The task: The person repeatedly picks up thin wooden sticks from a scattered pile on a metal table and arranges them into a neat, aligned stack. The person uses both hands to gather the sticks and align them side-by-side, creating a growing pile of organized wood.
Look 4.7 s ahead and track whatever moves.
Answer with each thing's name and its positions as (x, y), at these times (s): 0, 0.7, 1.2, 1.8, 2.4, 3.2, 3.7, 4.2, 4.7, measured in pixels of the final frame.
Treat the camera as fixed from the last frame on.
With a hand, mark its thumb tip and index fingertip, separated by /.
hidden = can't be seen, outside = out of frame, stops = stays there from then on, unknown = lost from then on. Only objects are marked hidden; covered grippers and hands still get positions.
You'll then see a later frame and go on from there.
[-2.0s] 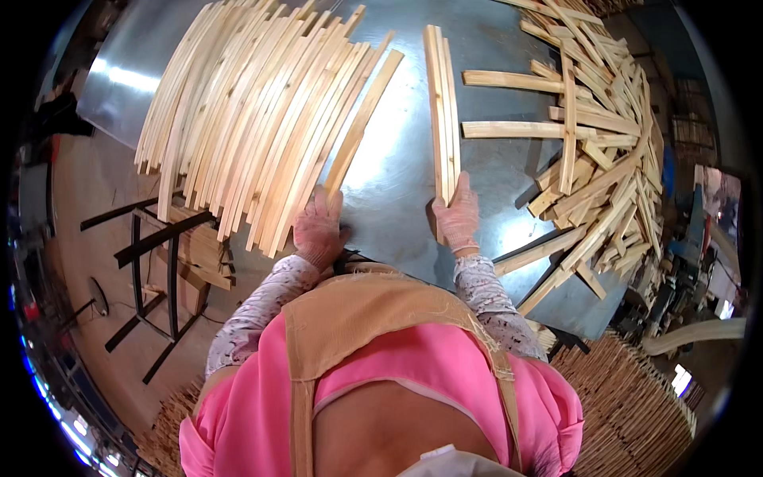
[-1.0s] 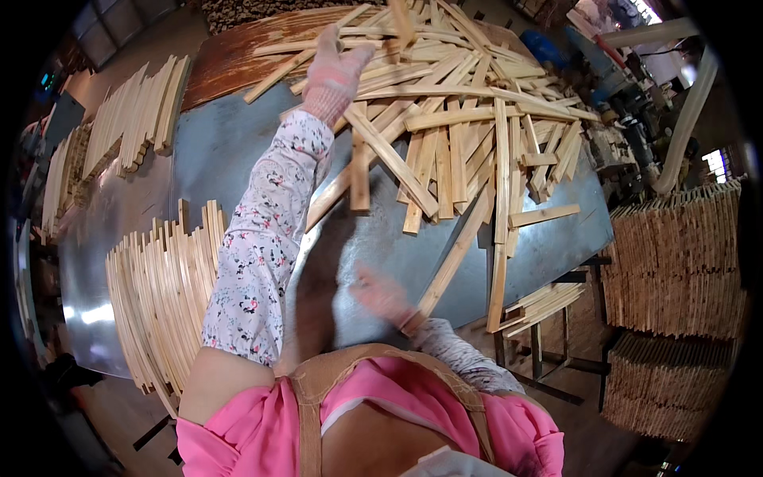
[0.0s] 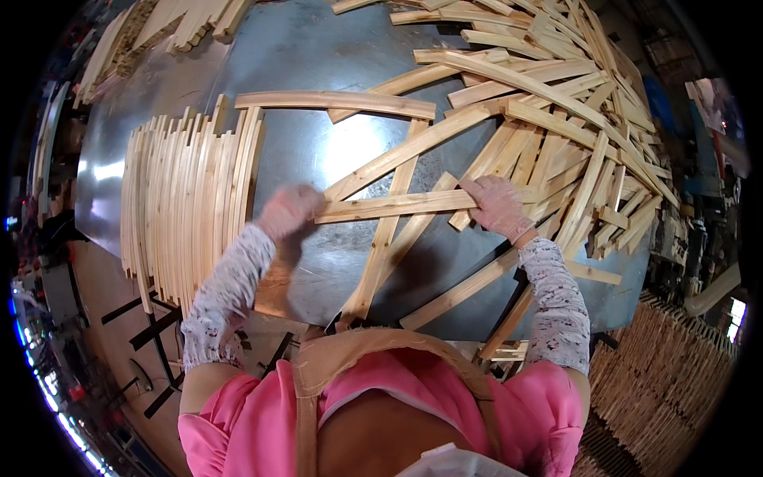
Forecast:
knotted wooden stick: (411, 204) (423, 204) (386, 210) (346, 233) (314, 246) (272, 193) (263, 183) (263, 183) hidden
pale wooden stick: (336, 101) (394, 101) (295, 168) (249, 210) (252, 211) hidden hidden hidden hidden
long wooden stick: (405, 151) (272, 136) (272, 136) hidden hidden hidden hidden hidden hidden
broad wooden stick: hidden (377, 68) (377, 68) (377, 68) (377, 68) (377, 68) (377, 68) (336, 107) (276, 160)
pinkish wooden stick: hidden hidden hidden hidden hidden hidden (427, 122) (418, 129) (359, 140)
left hand: (320, 207)/(322, 200) (352, 96)/(361, 84) (296, 203)/(314, 198) (267, 245)/(266, 224) (284, 268)/(267, 248) (236, 260)/(243, 250) (346, 160)/(339, 153) (337, 109)/(343, 109) (254, 178)/(266, 169)
right hand: (470, 209)/(463, 184) (468, 227)/(468, 200) (375, 233)/(378, 215) (334, 249)/(343, 236) (317, 259)/(313, 265) (266, 266)/(285, 247) (529, 48)/(535, 48) (432, 125)/(420, 108) (369, 82)/(349, 96)

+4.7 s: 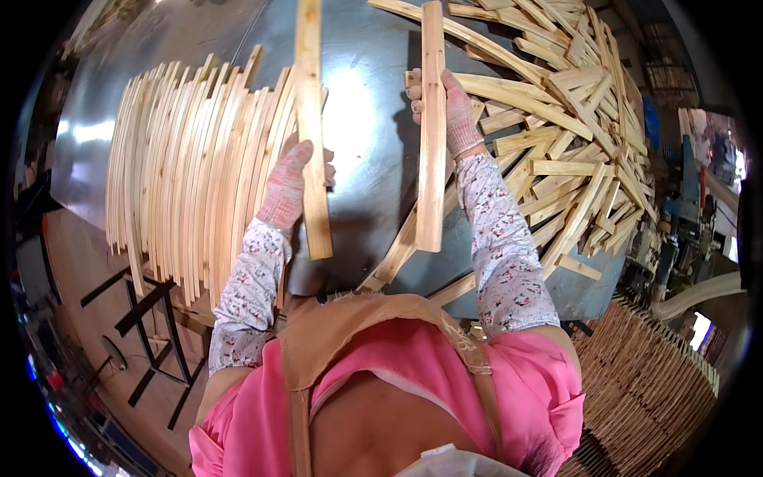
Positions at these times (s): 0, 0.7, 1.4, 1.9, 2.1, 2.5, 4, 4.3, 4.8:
row of aligned wooden sticks: (221, 179) (221, 179) (221, 179) (221, 179) (221, 179) (221, 179) (221, 179) (243, 199) (246, 188)
broad wooden stick: (310, 125) (338, 145) (332, 128) (252, 129) (158, 163) (146, 158) hidden hidden hidden
pinkish wooden stick: (432, 125) (342, 124) (333, 110) hidden hidden hidden hidden hidden hidden
pair of long wooden sticks: (403, 244) (403, 244) (403, 244) (403, 244) (407, 225) (422, 228) (316, 203) (314, 197) (318, 196)
left hand: (307, 144)/(315, 135) (333, 172)/(337, 153) (335, 167)/(329, 142) (236, 192)/(217, 169) (153, 205)/(141, 189) (139, 201)/(135, 194) (259, 251)/(237, 226) (315, 255)/(289, 227) (176, 216)/(166, 210)
right hand: (444, 69)/(417, 77) (493, 110)/(504, 84) (321, 162)/(324, 155) (362, 183)/(387, 159) (406, 221)/(448, 211) (421, 222)/(447, 225) (333, 149)/(345, 126) (332, 93)/(339, 87) (314, 231)/(308, 218)

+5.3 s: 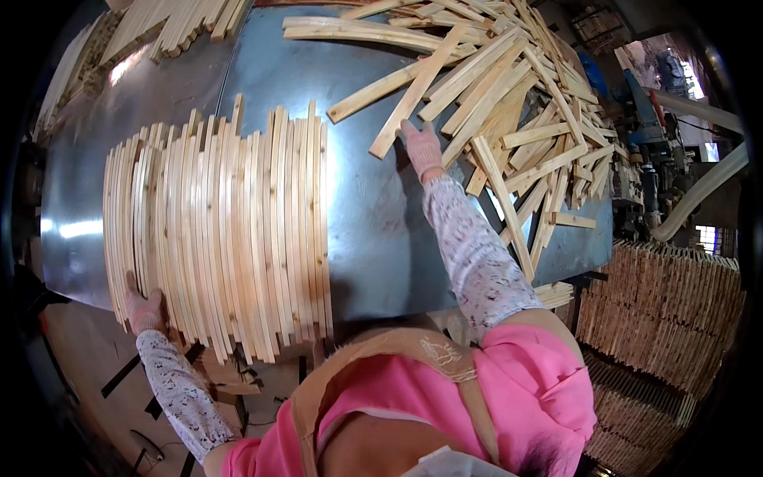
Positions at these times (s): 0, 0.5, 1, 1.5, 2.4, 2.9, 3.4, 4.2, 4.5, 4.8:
row of aligned wooden sticks: (244, 233) (244, 233) (244, 233) (244, 233) (244, 233) (244, 233) (244, 233) (272, 244) (305, 220) (310, 212)
short wooden stick: (417, 89) (409, 74) (372, 83) outside (262, 11) stops
small bunch of wooden sticks: hidden (369, 21) (369, 21) (340, 46) (390, 137) (388, 125) (346, 183) (377, 184) hidden hidden
thin wooden stick: hidden hidden hidden (370, 1) (345, 23) (344, 44) (328, 206) hidden hidden hidden
long curved wooden stick: hidden hidden hidden hidden hidden hidden hidden (191, 263) (190, 269) (176, 268)
left hand: (155, 294)/(127, 274) (159, 274)/(135, 257) (397, 152)/(386, 142) (273, 16)/(254, 16) (342, 34)/(347, 16) (316, 70)/(307, 67) (353, 263)/(339, 252) (233, 339)/(230, 334) (226, 349)/(222, 348) (215, 297)/(195, 289)
right hand: (399, 124)/(410, 124) (393, 80)/(391, 90) (404, 134)/(402, 130) (397, 90)/(396, 68) (413, 197)/(434, 176) (382, 208)/(410, 175) (366, 269)/(367, 231) (351, 166)/(364, 151) (367, 147)/(376, 141) (375, 141)/(384, 137)

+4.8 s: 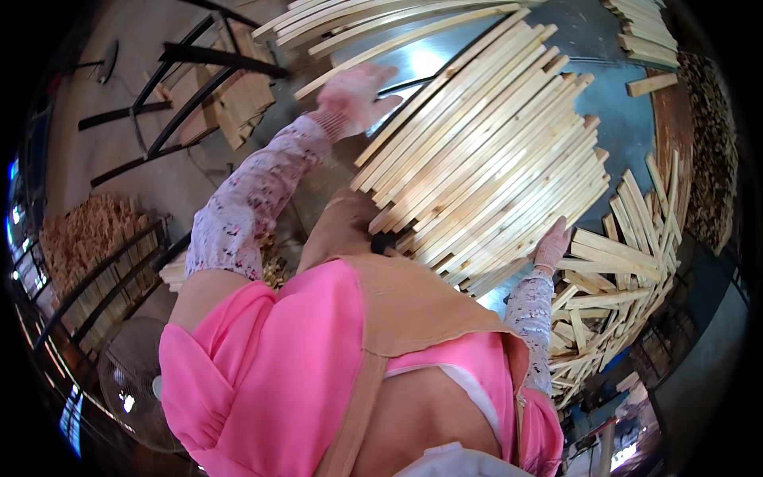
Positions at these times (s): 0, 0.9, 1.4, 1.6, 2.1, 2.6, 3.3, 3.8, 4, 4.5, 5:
row of aligned wooden sticks: (483, 161) (557, 178) (690, 181) (539, 184) (450, 198) (450, 198) (472, 178) (472, 165) (480, 159) (471, 159) (461, 84)
long flat wooden stick: hidden hidden hidden (474, 247) (437, 213) (383, 167) (504, 266) (535, 261) (582, 299) (582, 299) hidden
wide wooden stick: hidden hidden hidden (471, 160) (442, 152) (442, 152) (442, 152) (442, 152) (434, 116) (520, 257) (524, 194)
left hand: (396, 95)/(389, 64) (514, 95)/(508, 57) (636, 16)/outside (495, 30)/(514, 21) (368, 102)/(375, 92) (363, 124)/(362, 121) (363, 113)/(364, 112) (351, 102)/(342, 95) (354, 99)/(345, 94) (360, 97)/(343, 83) (373, 26)/(350, 27)
right hand: (565, 218)/(564, 218) (588, 236)/(599, 227) (656, 289)/(666, 279) (572, 271)/(579, 258) (499, 265)/(515, 259) (398, 141)/(400, 133) (488, 270)/(496, 265) (489, 229)/(508, 228) (427, 121)/(479, 104) (526, 252)/(530, 245) (511, 191)/(514, 188)

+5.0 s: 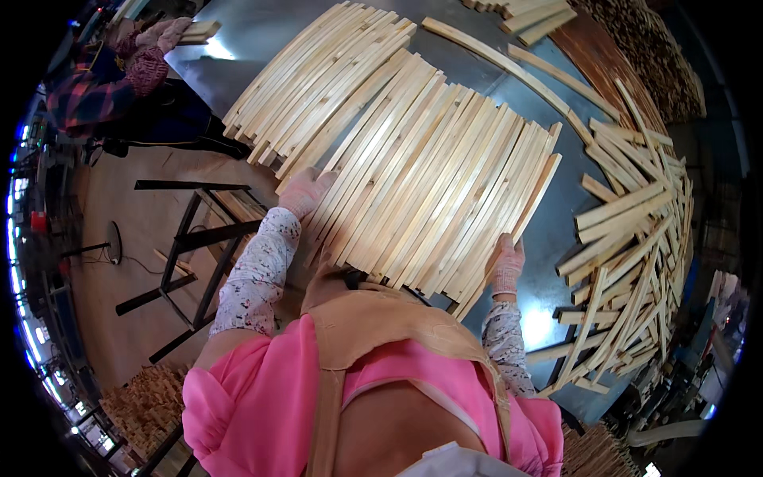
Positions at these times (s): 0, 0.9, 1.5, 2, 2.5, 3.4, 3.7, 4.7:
row of aligned wooden sticks: (423, 185) (337, 99) (341, 93) stops
long curved wooden stick: (340, 117) (340, 117) (340, 117) (286, 54) (282, 54) (287, 52) (287, 52) hidden
wide wooden stick: (521, 229) (452, 162) hidden hidden hidden hidden hidden hidden
left hand: (336, 172)/(319, 176) (257, 100)/(246, 91) (247, 123)/(235, 116) (248, 125)/(242, 119) (244, 124)/(238, 119) (265, 131)/(255, 105) (269, 136)/(259, 110) (284, 104)/(285, 83)
right hand: (507, 236)/(510, 230) (443, 145)/(449, 151) (410, 80)/(433, 73) (360, 17)/(370, 17) (319, 13)/(338, 8) (335, 45)/(348, 46) (418, 89)/(445, 89) (371, 20)/(385, 16)

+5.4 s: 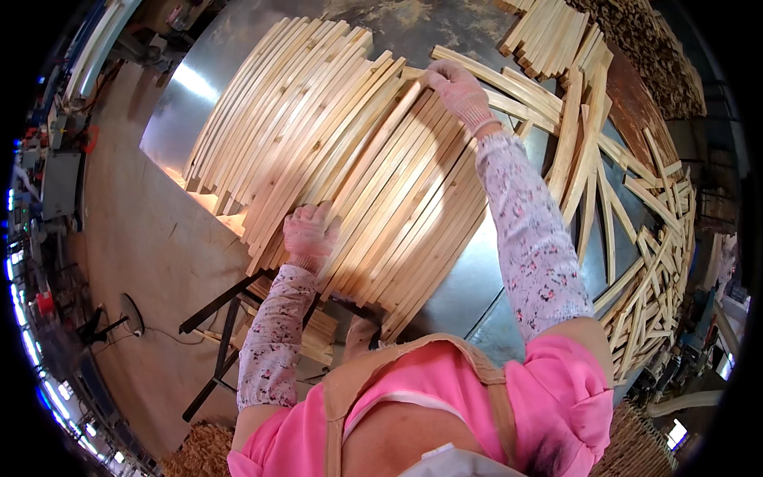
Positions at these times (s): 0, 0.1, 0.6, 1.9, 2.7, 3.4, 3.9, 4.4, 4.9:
smooth wooden stick: (377, 145) (386, 129) (450, 192) (565, 249) (622, 431) (572, 426) (582, 432) hidden hidden
pale flat wooden stick: hidden hidden hidden (458, 154) (612, 381) (554, 405) hidden hidden hidden
light wooden stick: hidden hidden hidden (575, 202) (575, 202) (575, 202) (575, 202) (582, 220) (508, 217)
left hand: (340, 223)/(325, 199) (348, 216)/(334, 195) (397, 195)/(406, 165) (409, 242)/(406, 229) (571, 399)/(579, 385) (554, 393)/(570, 389) (558, 400)/(566, 393) (540, 345)/(541, 331) (499, 290)/(489, 278)
right hand: (421, 75)/(426, 70) (416, 88)/(429, 74) (449, 169)/(429, 162) (502, 273)/(523, 270) (583, 396)/(589, 390) (551, 408)/(547, 408) (525, 404)/(525, 396) (579, 302)/(592, 288) (539, 296)/(534, 281)

